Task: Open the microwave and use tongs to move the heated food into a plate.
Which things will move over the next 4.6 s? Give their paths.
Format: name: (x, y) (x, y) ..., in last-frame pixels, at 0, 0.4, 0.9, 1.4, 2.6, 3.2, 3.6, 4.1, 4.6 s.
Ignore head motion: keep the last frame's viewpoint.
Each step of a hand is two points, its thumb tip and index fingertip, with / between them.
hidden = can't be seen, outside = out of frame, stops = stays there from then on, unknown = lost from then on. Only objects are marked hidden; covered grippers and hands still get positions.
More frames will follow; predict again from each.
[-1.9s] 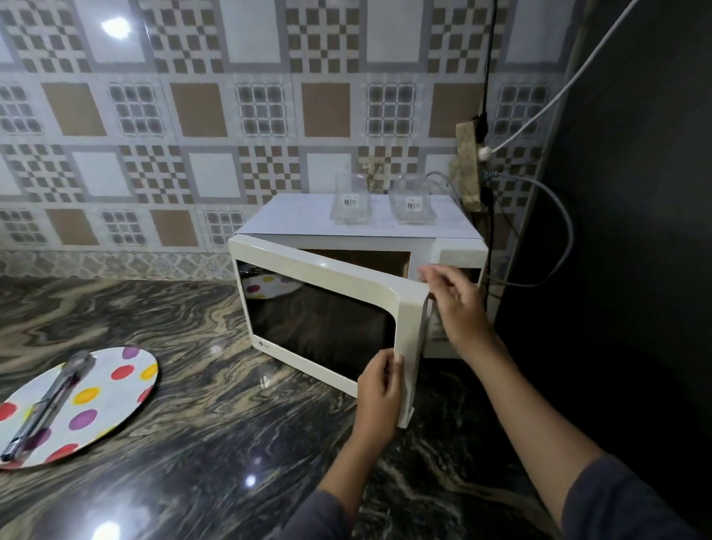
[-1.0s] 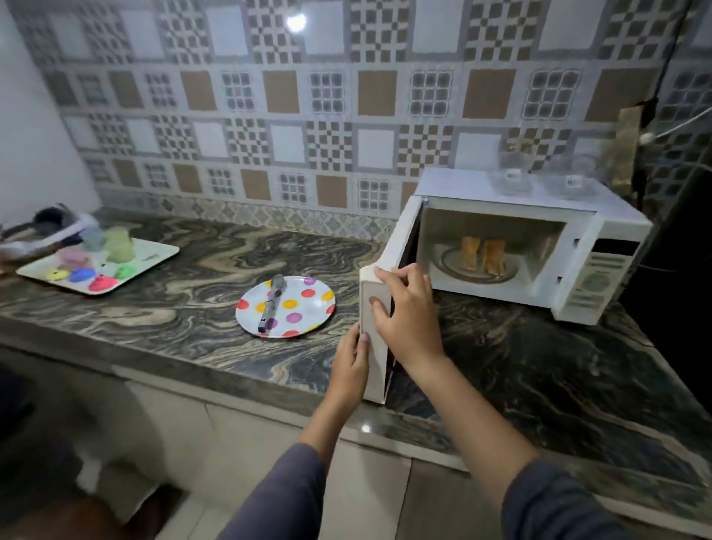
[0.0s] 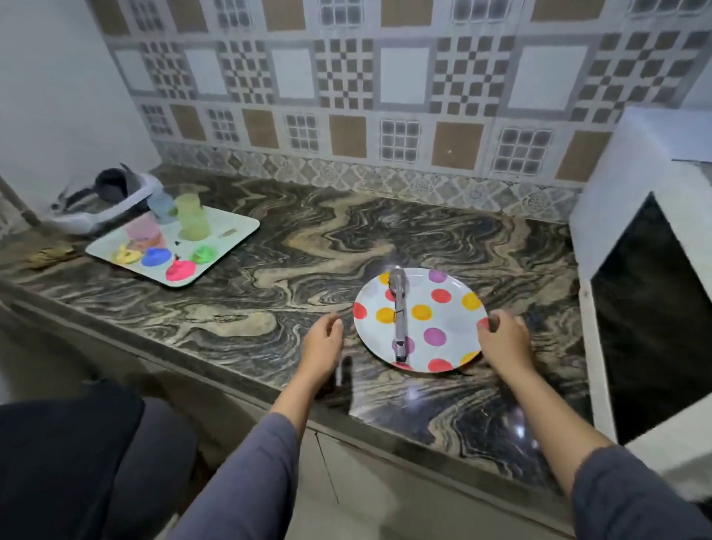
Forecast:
polka-dot plate: (421, 318) (419, 320) (415, 362) outside outside outside outside outside outside
metal tongs: (399, 314) (399, 314) (394, 355) outside outside outside outside outside outside
left hand: (339, 322)/(340, 316) (358, 318)/(363, 310) (344, 362)/(354, 345) outside outside outside outside outside/(703, 411) outside/(708, 397)
right hand: (484, 328)/(486, 325) (484, 334)/(482, 327) (491, 372)/(480, 364) outside outside outside outside outside outside

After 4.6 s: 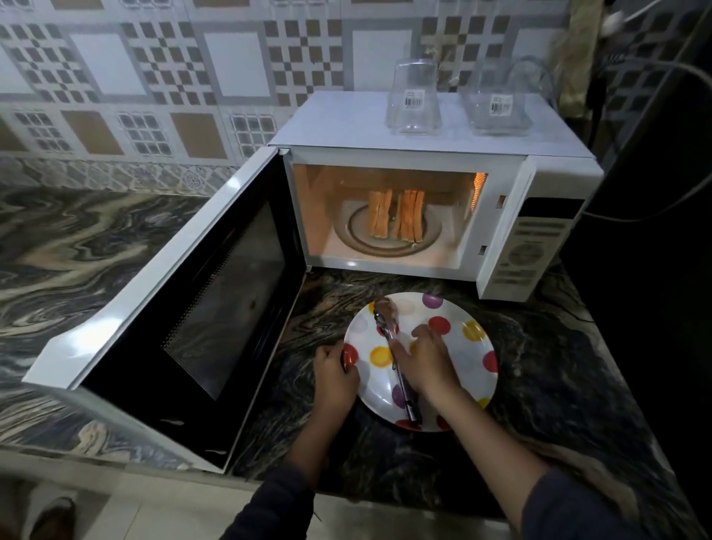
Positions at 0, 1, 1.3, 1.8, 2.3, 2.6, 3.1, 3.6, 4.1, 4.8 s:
metal tongs: (397, 359) (387, 305) (381, 289) (401, 256) (383, 237) (372, 228) (382, 226) (400, 294) (480, 375) (455, 317)
stack of bread slices: (379, 213) (379, 213) (379, 213) (379, 213) (379, 213) (379, 213) (383, 212) (403, 267) (482, 345) (471, 342)
left hand: (351, 365)/(349, 346) (375, 264)/(384, 265) (372, 258)/(380, 253) (323, 324)/(321, 305) (329, 342)/(323, 329) (329, 343)/(324, 328) (328, 341)/(323, 326) (329, 348)/(321, 329) (336, 380)/(323, 354) (338, 377)/(326, 345)
right hand: (394, 338)/(412, 332) (398, 352)/(405, 332) (387, 322)/(383, 329) (407, 283)/(420, 293) (378, 255)/(396, 259) (368, 236)/(380, 242) (379, 241)/(389, 245) (398, 318)/(415, 316) (483, 404)/(504, 412) (449, 349)/(482, 349)

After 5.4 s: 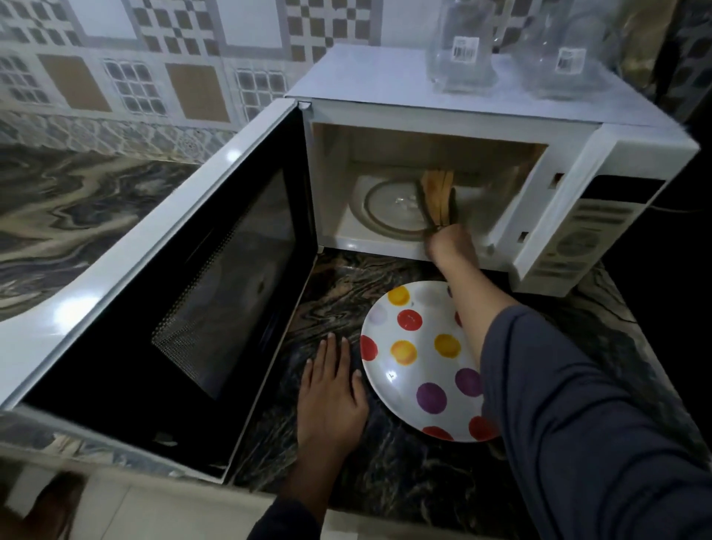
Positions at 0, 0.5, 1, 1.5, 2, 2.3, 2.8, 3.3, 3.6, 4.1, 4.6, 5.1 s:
metal tongs: (438, 214) (440, 226) (436, 355) (474, 385) (479, 426) (486, 460) (512, 418) (466, 382) (452, 369) (464, 382) (444, 376) (409, 344)
stack of bread slices: (437, 195) (443, 202) (432, 316) (474, 349) stops
left hand: (356, 372)/(342, 333) (358, 374)/(342, 332) (358, 379)/(343, 340) (356, 392)/(344, 356) (370, 400)/(359, 376) (479, 433)/(497, 422) (547, 440)/(538, 408) (491, 391)/(469, 370) (482, 380)/(455, 351) (499, 398)/(485, 383) (465, 367)/(457, 362) (346, 359)/(340, 339)
right hand: (432, 230)/(448, 232) (440, 250)/(456, 255) (446, 390)/(471, 378) (473, 422)/(497, 426) (475, 481)/(515, 482) outside (565, 528)/(545, 493) (557, 483)/(553, 442) (540, 470)/(536, 422) (543, 482)/(540, 424) (454, 415)/(442, 393) (415, 360)/(414, 363)

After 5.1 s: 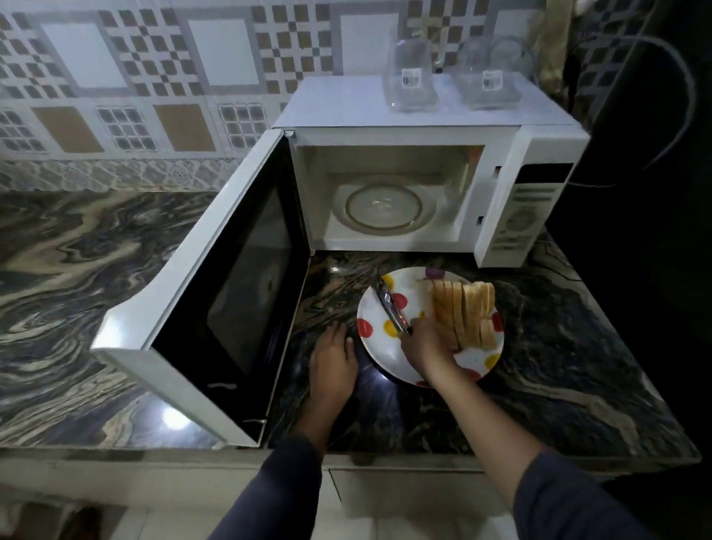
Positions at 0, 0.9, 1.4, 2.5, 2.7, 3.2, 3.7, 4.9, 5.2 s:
polka-dot plate: (431, 326) (428, 327) (431, 336) (442, 507) outside outside outside (175, 349) (177, 351)
metal tongs: (398, 320) (417, 323) (415, 329) (428, 527) outside outside outside (92, 326) (90, 326)
stack of bread slices: (479, 314) (479, 314) (484, 319) (535, 511) outside outside outside (188, 333) (190, 337)
stack of bread slices: (447, 312) (447, 312) (446, 319) (479, 520) outside outside outside (150, 331) (151, 335)
left hand: (347, 338)/(340, 324) (355, 318)/(353, 313) (365, 328)/(360, 323) outside/(349, 509) outside outside outside (58, 330)/(81, 318) (60, 335)/(81, 326)
right hand: (404, 331)/(404, 335) (479, 285)/(477, 274) (500, 320)/(496, 321) (562, 497)/(541, 468) outside/(513, 535) outside outside (197, 331)/(206, 324) (198, 334)/(205, 326)

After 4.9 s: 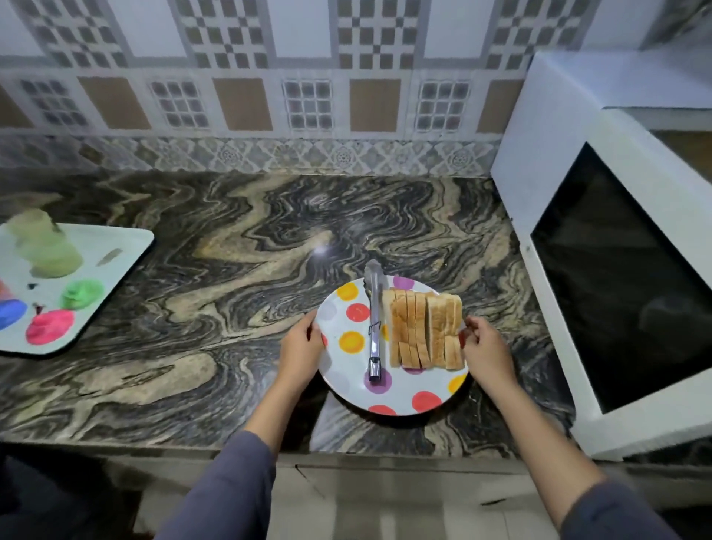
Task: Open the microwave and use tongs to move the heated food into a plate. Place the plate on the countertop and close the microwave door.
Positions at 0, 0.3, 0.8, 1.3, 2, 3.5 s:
white microwave door: (623, 278) (623, 278) (623, 278) (644, 279) (660, 213) (629, 200)
polka-dot plate: (393, 345) (394, 348) (378, 315) stops
metal tongs: (375, 323) (374, 324) (400, 332) stops
left hand: (316, 326)/(329, 312) (316, 331)/(326, 321) (432, 238)/(441, 219) outside outside outside
right hand: (464, 330)/(460, 322) (470, 334)/(463, 324) (567, 285)/(559, 256) outside outside outside

